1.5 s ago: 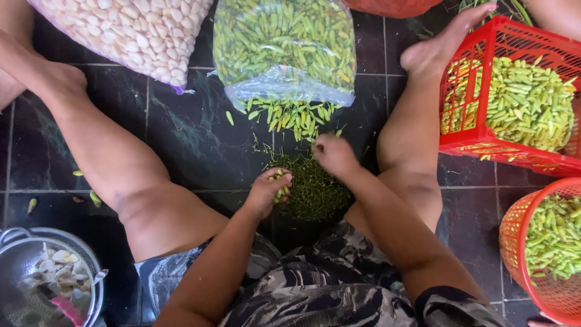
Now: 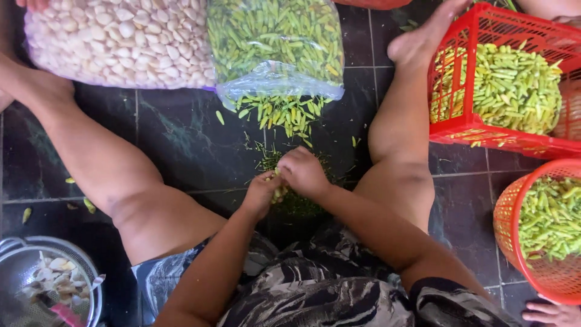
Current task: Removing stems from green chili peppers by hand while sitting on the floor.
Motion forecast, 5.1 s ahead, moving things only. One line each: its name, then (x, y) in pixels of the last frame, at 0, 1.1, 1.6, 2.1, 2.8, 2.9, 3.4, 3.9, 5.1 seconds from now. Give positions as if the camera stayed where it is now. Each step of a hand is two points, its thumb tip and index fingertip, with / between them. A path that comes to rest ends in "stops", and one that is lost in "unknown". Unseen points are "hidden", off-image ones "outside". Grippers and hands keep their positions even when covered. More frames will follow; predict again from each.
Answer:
handful of green chilies: (278, 186) (271, 175) (261, 178) (258, 169) (259, 171) (258, 169) (264, 171) (252, 169) outside
left hand: (284, 177)/(284, 176) (280, 172)/(280, 172) (271, 165)/(268, 165) (269, 167)/(268, 165) (273, 171)/(269, 165) (273, 170)/(269, 163) (277, 174)/(271, 168) (263, 167)/(260, 169) outside
right hand: (280, 164)/(280, 166) (286, 174)/(287, 174) (282, 160)/(281, 153) (297, 146)/(306, 145) (297, 134)/(303, 138) (298, 135)/(304, 139) (281, 155)/(282, 154) (283, 166)/(283, 163) outside

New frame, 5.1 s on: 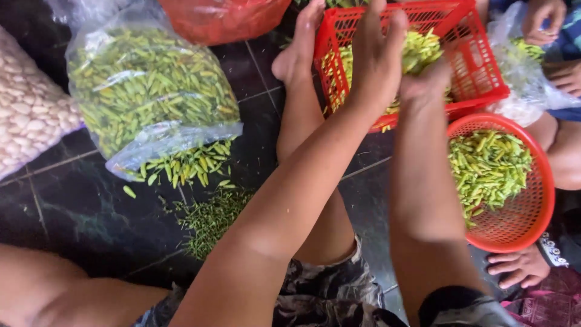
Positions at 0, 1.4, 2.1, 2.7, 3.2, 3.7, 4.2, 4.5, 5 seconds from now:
handful of green chilies: hidden (199, 253) (191, 250) (181, 255) (171, 258) (182, 249) (174, 266) (180, 266) (179, 264)
left hand: (389, 26)/outside (194, 258)/(197, 249) (198, 252)/(198, 246) (182, 252)/(189, 245) (176, 249)/(179, 247) (180, 248)/(186, 243) (168, 252)/(177, 248) (176, 251)/(184, 245) (167, 247)/(181, 239)
right hand: (441, 60)/(417, 43) (203, 236)/(206, 238) (190, 247)/(192, 247) (207, 205)/(214, 204) (198, 230)/(209, 240) (190, 237)/(201, 240) (200, 189)/(200, 185) (209, 193)/(212, 188) (195, 218)/(201, 218)

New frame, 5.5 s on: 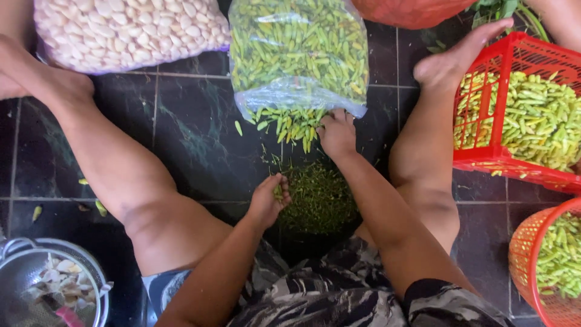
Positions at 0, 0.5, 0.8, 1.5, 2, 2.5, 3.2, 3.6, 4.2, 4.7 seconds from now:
handful of green chilies: (279, 192) (295, 183) (294, 188) (292, 187) (299, 210) (283, 196) (284, 197) (288, 184) (289, 195) (268, 194)
green chili pepper: hidden hidden (308, 159) (308, 159) (308, 159) (298, 167) hidden hidden hidden hidden
left hand: (277, 176)/(286, 179) (294, 176)/(293, 172) (293, 177)/(290, 172) (292, 183)/(294, 182) (297, 213)/(300, 207) (289, 181)/(291, 183) (286, 185)/(288, 185) (300, 185)/(295, 180) (296, 193)/(295, 190) (270, 179)/(272, 177)
right hand: (317, 127)/(323, 122) (299, 173)/(299, 170) (299, 185)/(298, 180) (304, 179)/(302, 179) (306, 184)/(305, 182) (305, 170)/(309, 172) (323, 158)/(329, 157) (300, 177)/(299, 180) (299, 187)/(298, 186) (289, 169)/(289, 172)

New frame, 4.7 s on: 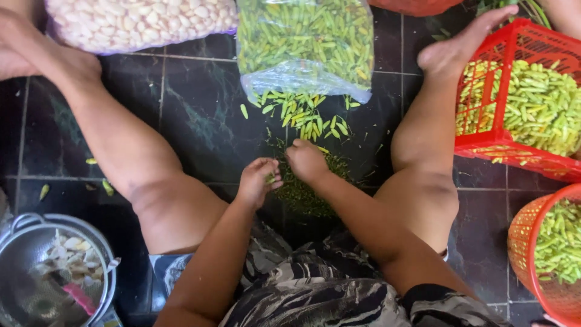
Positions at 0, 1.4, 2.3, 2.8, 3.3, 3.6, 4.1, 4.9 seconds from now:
handful of green chilies: (271, 179) (283, 177) (284, 170) (281, 175) (288, 171) (290, 175) (291, 180) (275, 172)
left hand: (273, 164)/(275, 162) (284, 160)/(289, 165) (292, 165)/(294, 167) (280, 157)/(282, 157) (301, 173)/(297, 168) (302, 175)/(303, 170) (292, 164)/(295, 167) (277, 159)/(280, 157)
right hand: (292, 154)/(292, 156) (299, 168)/(299, 167) (301, 172)/(306, 179) (317, 140)/(332, 143) (305, 157)/(304, 162) (319, 152)/(320, 151) (300, 172)/(301, 176) (309, 132)/(313, 125)

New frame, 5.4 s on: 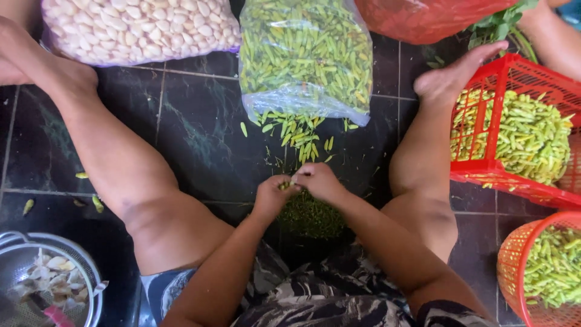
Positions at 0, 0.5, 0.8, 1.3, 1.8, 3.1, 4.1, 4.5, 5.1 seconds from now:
handful of green chilies: (284, 185) (275, 191) (279, 191) (282, 188) (292, 190) (285, 192) (293, 188) (299, 190) (326, 188)
green chili pepper: hidden hidden hidden hidden hidden (315, 156) (307, 181) (307, 189) hidden
left hand: (298, 187)/(293, 181) (280, 175)/(281, 173) (282, 175)/(282, 175) (291, 180)/(290, 177) (302, 191)/(299, 193) (287, 177)/(289, 179) (303, 184)/(301, 178) (307, 196)/(304, 190) (347, 193)/(343, 181)
right hand: (296, 176)/(296, 181) (300, 153)/(294, 146) (314, 148)/(311, 145) (313, 144)/(309, 139) (305, 182)/(305, 187) (313, 157)/(315, 156) (317, 167)/(314, 169) (310, 184)/(313, 179) (334, 175)/(321, 177)

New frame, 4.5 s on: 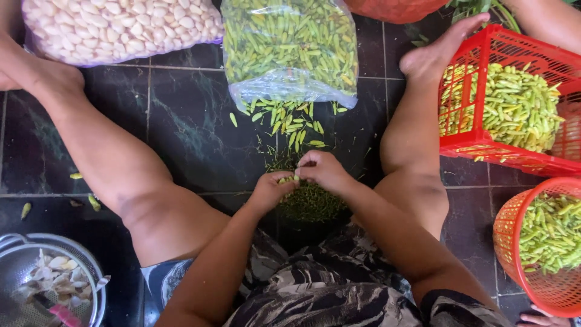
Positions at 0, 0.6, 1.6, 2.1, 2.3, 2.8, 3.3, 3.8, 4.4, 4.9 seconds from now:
handful of green chilies: (288, 180) (313, 175) hidden hidden hidden hidden hidden hidden hidden hidden
handful of green chilies: hidden hidden hidden (309, 135) (288, 173) (278, 183) (294, 179) (277, 173) (275, 179) (274, 179)
left hand: (296, 185)/(293, 179) (333, 178)/(329, 166) (317, 186)/(315, 174) (284, 180)/(276, 176) (282, 164)/(285, 166) (276, 169)/(280, 164) (293, 177)/(294, 175) (289, 171)/(287, 169) (272, 166)/(278, 164) (272, 162)/(280, 162)
right hand: (297, 173)/(301, 168) (321, 162)/(309, 165) (469, 24)/(496, 5) (320, 141)/(323, 149) (295, 172)/(301, 179) (309, 143)/(312, 142) (300, 169)/(298, 174) (308, 160)/(312, 165) (305, 136)/(302, 133) (303, 134)/(301, 130)

